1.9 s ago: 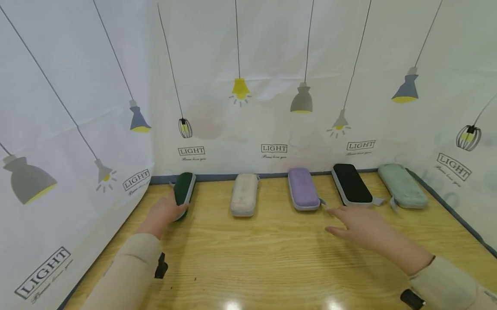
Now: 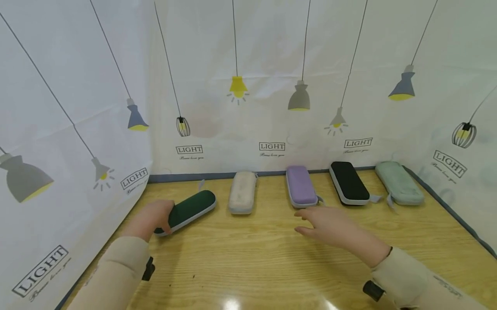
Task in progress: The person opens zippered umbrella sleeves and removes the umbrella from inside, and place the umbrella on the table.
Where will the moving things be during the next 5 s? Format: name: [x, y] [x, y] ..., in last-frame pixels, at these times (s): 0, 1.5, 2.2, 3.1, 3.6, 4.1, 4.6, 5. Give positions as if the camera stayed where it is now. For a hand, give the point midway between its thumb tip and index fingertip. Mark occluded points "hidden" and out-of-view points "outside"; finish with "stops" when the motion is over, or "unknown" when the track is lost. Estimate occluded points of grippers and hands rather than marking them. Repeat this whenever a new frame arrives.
dark green zippered umbrella case: [185, 212] [203, 229] [225, 233] [250, 234] [262, 235] [269, 238] stops
left hand: [177, 217] [192, 229] [212, 231] [232, 231] [243, 229] [250, 227] stops
right hand: [293, 219] [265, 227] [265, 226] [278, 223] [286, 219] [294, 226] [297, 229] [307, 235]

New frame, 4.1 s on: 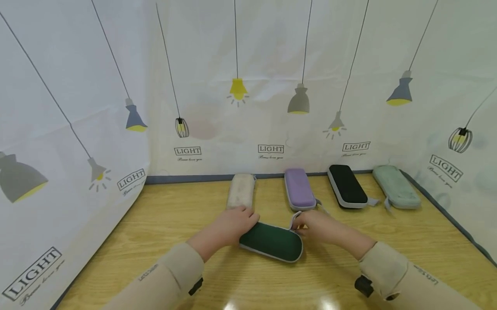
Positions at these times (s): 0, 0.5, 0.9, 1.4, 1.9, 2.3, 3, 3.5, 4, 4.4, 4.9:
dark green zippered umbrella case: [269, 241] [269, 241] [270, 240] [274, 234] [271, 233] [269, 233] [269, 231] [270, 234] [268, 235] [273, 239] [281, 242]
left hand: [248, 230] [249, 229] [250, 228] [254, 228] [255, 232] [254, 235] [256, 237] [251, 242] [250, 239] [259, 245] [269, 251]
right hand: [293, 229] [296, 232] [306, 238] [311, 240] [308, 240] [302, 238] [281, 247] [280, 247] [282, 248] [289, 251] [296, 259]

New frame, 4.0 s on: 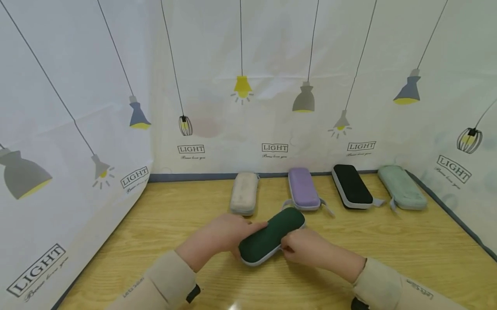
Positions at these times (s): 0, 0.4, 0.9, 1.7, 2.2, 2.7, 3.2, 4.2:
dark green zippered umbrella case: [272, 235] [277, 238] [285, 242] [285, 242] [288, 243] [289, 247] [288, 248] [285, 243]
left hand: [253, 238] [262, 245] [272, 251] [273, 247] [283, 223] [297, 221] [283, 219] [261, 224]
right hand: [286, 248] [293, 251] [300, 260] [297, 269] [303, 271] [305, 270] [312, 263] [323, 254]

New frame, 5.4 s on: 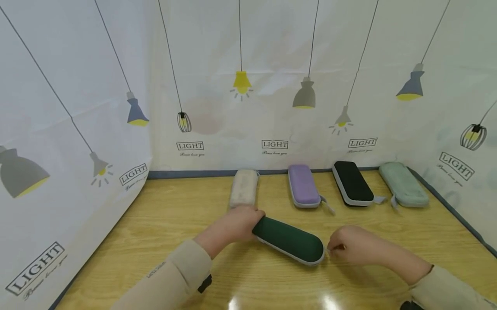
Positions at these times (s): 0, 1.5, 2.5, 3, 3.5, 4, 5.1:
dark green zippered umbrella case: [286, 239] [286, 234] [290, 234] [291, 234] [289, 233] [280, 232] [273, 235]
left hand: [262, 224] [264, 223] [277, 223] [276, 225] [272, 225] [262, 230] [264, 243]
right hand: [326, 250] [325, 248] [323, 255] [319, 254] [318, 249] [316, 240] [305, 228]

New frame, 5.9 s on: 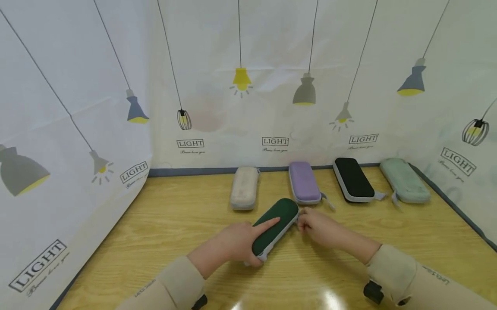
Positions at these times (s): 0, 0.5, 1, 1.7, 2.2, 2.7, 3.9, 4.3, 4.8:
dark green zippered umbrella case: [273, 229] [274, 230] [277, 232] [279, 229] [279, 227] [282, 231] [293, 238] [297, 240] [299, 241]
left hand: [271, 237] [275, 240] [280, 245] [287, 240] [291, 240] [278, 222] [272, 230] [273, 231] [277, 229]
right hand: [301, 225] [296, 223] [296, 219] [294, 230] [295, 235] [294, 232] [287, 242] [290, 231] [286, 220]

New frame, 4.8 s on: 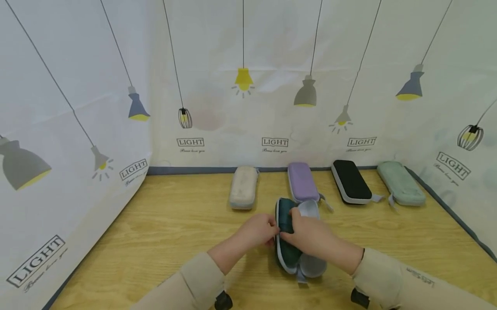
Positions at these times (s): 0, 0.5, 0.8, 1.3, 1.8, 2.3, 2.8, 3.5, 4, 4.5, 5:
dark green zippered umbrella case: [298, 241] [300, 243] [300, 243] [294, 245] [286, 237] [273, 237] stops
folded dark teal umbrella: [288, 230] [291, 229] [291, 229] [294, 228] [299, 207] [312, 223] [311, 235] [315, 235] [312, 236] stops
left hand: [277, 229] [281, 228] [279, 230] [273, 231] [265, 230] [257, 228] [254, 228] [255, 229] [264, 233] [273, 254] [278, 261]
right hand: [285, 219] [288, 212] [289, 213] [291, 212] [297, 197] [308, 209] [303, 221] [310, 242] [309, 247] [304, 245] [306, 241]

